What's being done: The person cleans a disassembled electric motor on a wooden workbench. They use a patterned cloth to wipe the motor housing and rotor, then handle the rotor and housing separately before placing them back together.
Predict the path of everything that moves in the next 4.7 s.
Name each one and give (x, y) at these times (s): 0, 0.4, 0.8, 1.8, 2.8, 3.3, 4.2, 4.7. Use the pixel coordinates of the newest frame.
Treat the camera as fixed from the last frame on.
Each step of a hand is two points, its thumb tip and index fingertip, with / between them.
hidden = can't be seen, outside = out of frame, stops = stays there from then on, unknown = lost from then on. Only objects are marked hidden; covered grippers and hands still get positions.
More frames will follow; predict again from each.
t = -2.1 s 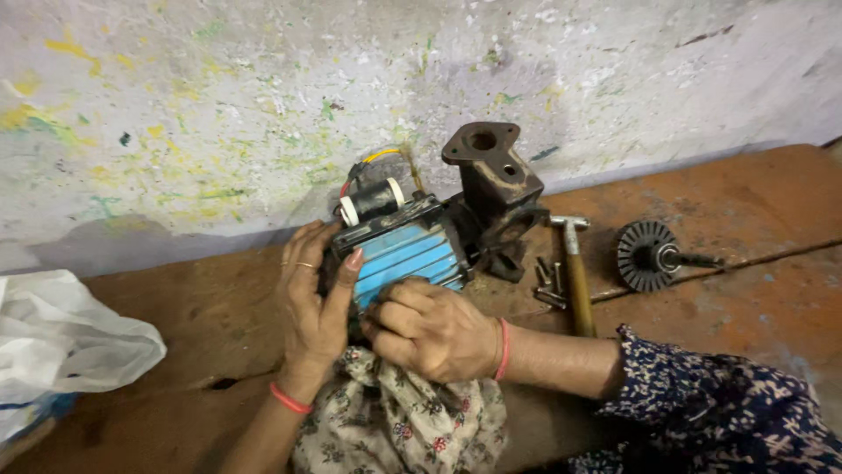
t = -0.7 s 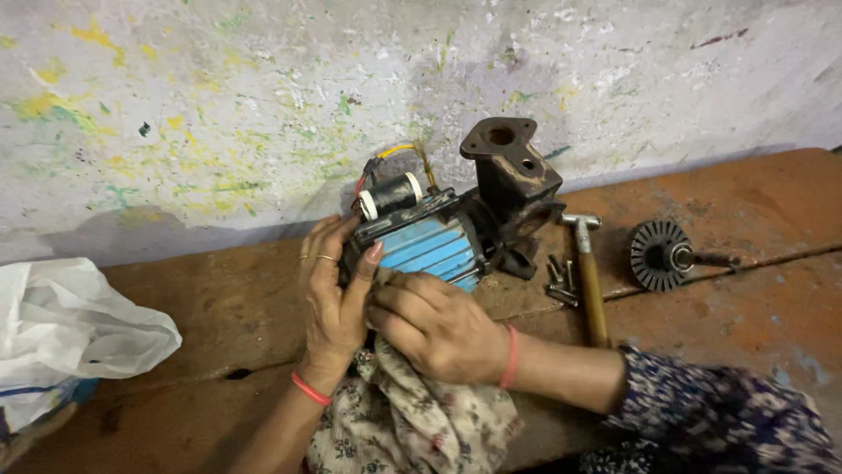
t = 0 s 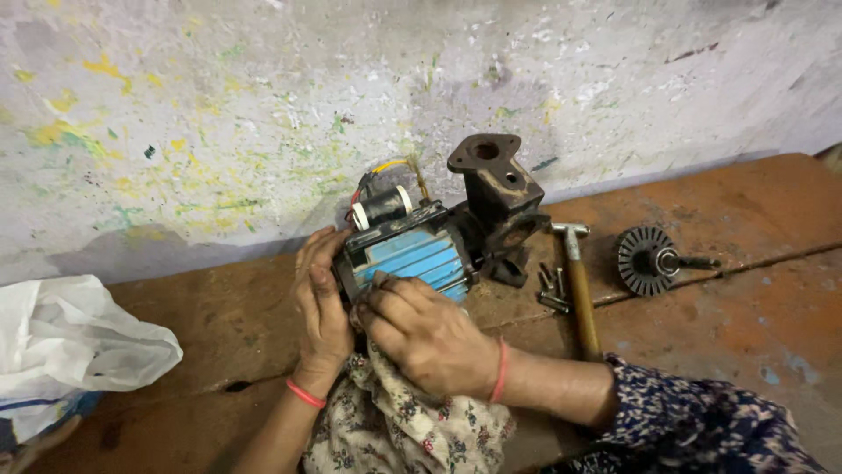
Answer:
floral patterned cloth: (405, 421) (418, 386) (402, 394) (404, 405) (417, 362) (409, 376) (456, 375) (471, 359)
blue electric pump motor: (424, 253) (422, 251) (423, 250) (424, 247) (423, 240) (421, 245) (462, 249) (447, 252)
left hand: (322, 264)/(347, 230) (322, 257)/(347, 231) (312, 266)/(349, 230) (317, 265)/(348, 232) (318, 265)/(347, 234) (323, 262)/(347, 234) (445, 255)/(484, 169) (488, 221)/(545, 167)
right hand: (388, 345)/(365, 311) (435, 306)/(415, 270) (416, 328)/(385, 289) (372, 331)/(351, 292) (446, 280)/(425, 245) (441, 300)/(423, 265) (537, 274)/(535, 237) (507, 269)/(514, 223)

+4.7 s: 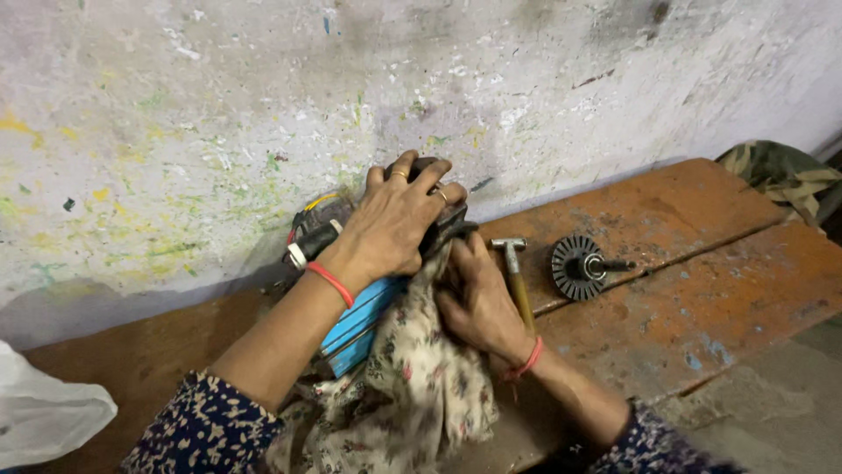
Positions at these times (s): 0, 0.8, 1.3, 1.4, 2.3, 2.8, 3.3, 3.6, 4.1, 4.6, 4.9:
floral patterned cloth: (414, 379) (422, 393) (429, 389) (428, 394) (438, 392) (444, 325) (374, 310) (283, 249) (283, 245) (403, 219) (404, 213)
blue electric pump motor: (382, 279) (380, 283) (379, 285) (378, 285) (366, 287) stops
left hand: (417, 245)/(459, 190) (410, 247)/(456, 194) (410, 248)/(454, 196) (409, 250)/(453, 195) (404, 429)/(425, 371) (479, 387)/(416, 307) (334, 263)/(337, 252) (238, 229)/(232, 221) (254, 240)/(237, 219) (385, 212)/(354, 198) (367, 204)/(355, 210)
right hand: (439, 287)/(438, 244) (450, 300)/(442, 243) (455, 289)/(451, 247) (447, 296)/(437, 257) (497, 433)/(459, 378) (481, 347)/(470, 298) (503, 280)/(439, 300) (590, 245)/(475, 216) (584, 263)/(449, 231) (427, 275)/(381, 260) (393, 286)/(378, 272)

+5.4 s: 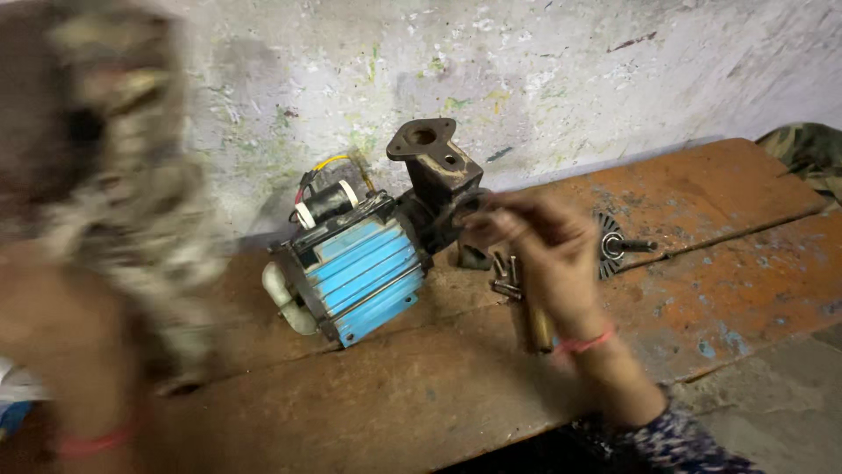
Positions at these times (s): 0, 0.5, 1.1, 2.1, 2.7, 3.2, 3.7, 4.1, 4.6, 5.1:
floral patterned cloth: (112, 158) (162, 329) (131, 362) stops
slotted rotor with shaft: (606, 245) (606, 245) (588, 246) (444, 289) (443, 295) (447, 299) (445, 300) (445, 303) (469, 291) (469, 291)
small curled dark sandpaper piece: (474, 255) (474, 255) (474, 255) (474, 255) (474, 255) (474, 255) (474, 255) (474, 255) (474, 255) (501, 223)
left hand: (228, 238)/(211, 208) (200, 367)/(162, 302) (341, 270)/(294, 222) (346, 306)/(292, 219) (349, 308)/(295, 219) (350, 309)/(298, 221) (349, 310)/(298, 222) (351, 303)/(299, 226) stops
right hand: (496, 216)/(488, 201) (655, 200)/(646, 191) (677, 181)/(618, 204) (508, 260)/(461, 272) (452, 302)/(444, 281) (449, 347)/(455, 265) (450, 344)/(453, 259) (451, 344)/(451, 263) (519, 247)/(514, 217) (508, 237)/(504, 231)

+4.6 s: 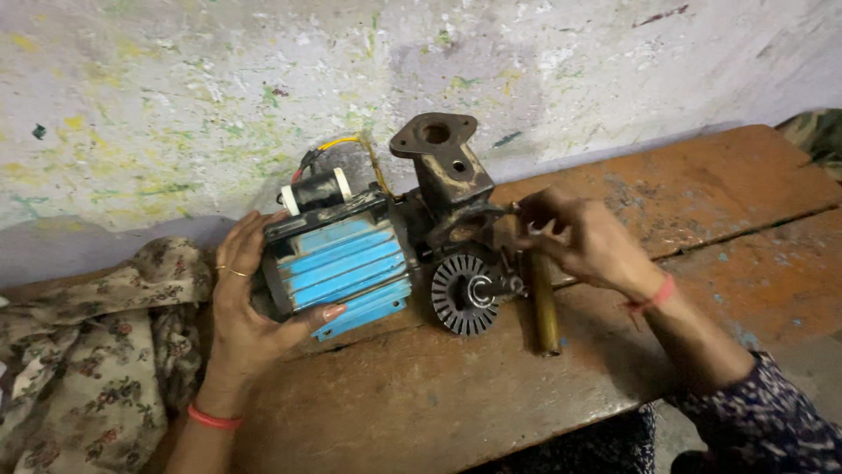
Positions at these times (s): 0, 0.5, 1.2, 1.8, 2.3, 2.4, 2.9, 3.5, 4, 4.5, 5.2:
blue electric pump motor: (366, 248) (366, 246) (364, 246) (371, 247) (368, 251) (362, 253) (362, 251) (363, 250) (376, 248) (386, 251) (384, 252)
slotted rotor with shaft: (468, 292) (468, 292) (468, 292) (476, 291) (480, 316) (471, 307) (527, 269) (566, 198) (575, 211) (599, 215) (596, 230)
small curled dark sandpaper piece: (507, 233) (512, 227) (577, 227) (635, 264) stops
left hand: (341, 306)/(280, 221) (339, 307)/(283, 221) (341, 306)/(279, 220) (286, 265)/(256, 219) (275, 268)/(239, 218) (267, 267)/(237, 219) (270, 266)/(255, 225) (279, 268)/(255, 221) (317, 304)/(260, 270) (272, 332)/(257, 282) (342, 337)/(310, 285)
right hand: (526, 247)/(523, 213) (514, 232)/(509, 225) (553, 234)/(560, 212) (500, 298)/(509, 227) (505, 277)/(501, 277) (532, 251)/(516, 251) (565, 218)/(536, 219) (584, 155)/(586, 153) (581, 173)/(591, 169) (632, 185)/(622, 178) (501, 210)/(548, 117)

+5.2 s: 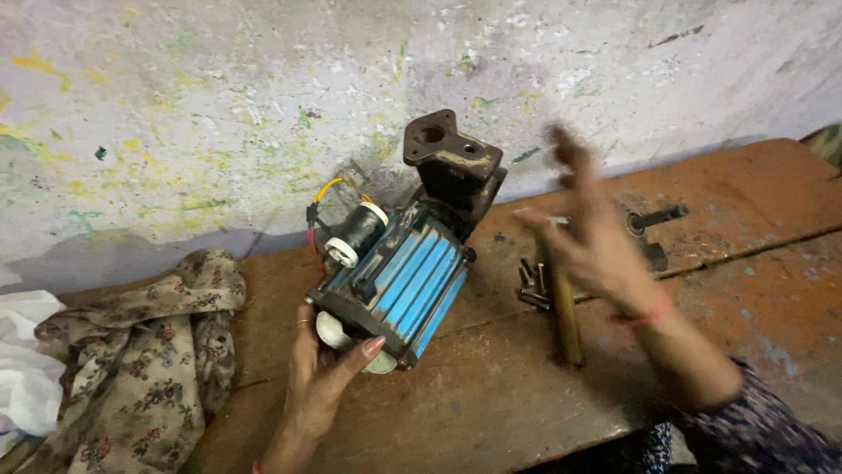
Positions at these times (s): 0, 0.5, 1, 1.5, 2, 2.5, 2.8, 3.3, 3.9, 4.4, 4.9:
blue electric pump motor: (412, 259) (435, 255) (430, 256) (440, 256) (424, 248) (427, 244) (423, 243) (428, 244) (422, 243) stops
left hand: (373, 337)/(342, 290) (444, 415)/(414, 350) (343, 165)/(321, 127) (356, 184)/(333, 168) (368, 246)/(289, 201) (386, 264)/(294, 187) (391, 268)/(290, 192) (405, 281)/(329, 206) (385, 279)/(280, 209) (371, 265)/(336, 233) (403, 310)/(272, 223)
right hand: (522, 219)/(565, 132) (458, 201)/(451, 124) (454, 313)/(492, 230) (500, 281)/(472, 226) (495, 220)/(475, 176) (520, 155)/(468, 160) (511, 155)/(466, 153) (453, 258)/(457, 180) (552, 183)/(503, 152) (550, 192)/(490, 172) (512, 215)/(492, 135)

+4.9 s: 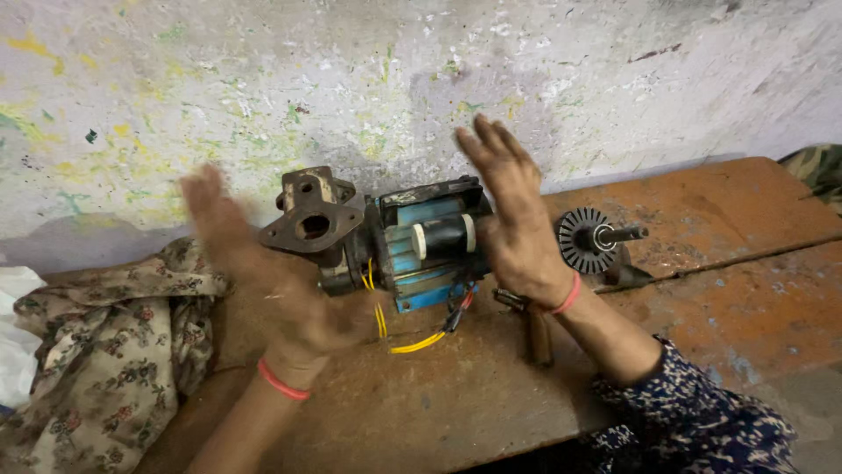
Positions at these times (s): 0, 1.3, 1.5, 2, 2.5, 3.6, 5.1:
wooden-handled hammer: (537, 316) (537, 316) (537, 316) (537, 316) (537, 316) (537, 316) (538, 276)
left hand: (376, 301)/(249, 207) (459, 304)/(423, 222) (450, 277)/(417, 212) (439, 261)/(417, 215) (441, 266)/(432, 222) (431, 256)/(425, 219) (436, 259)/(417, 218)
right hand: (487, 214)/(474, 136) (451, 245)/(456, 170) (455, 227)/(457, 165) (455, 248)/(460, 167) (472, 226)/(464, 176) (453, 273)/(455, 216) (547, 305)/(545, 260)

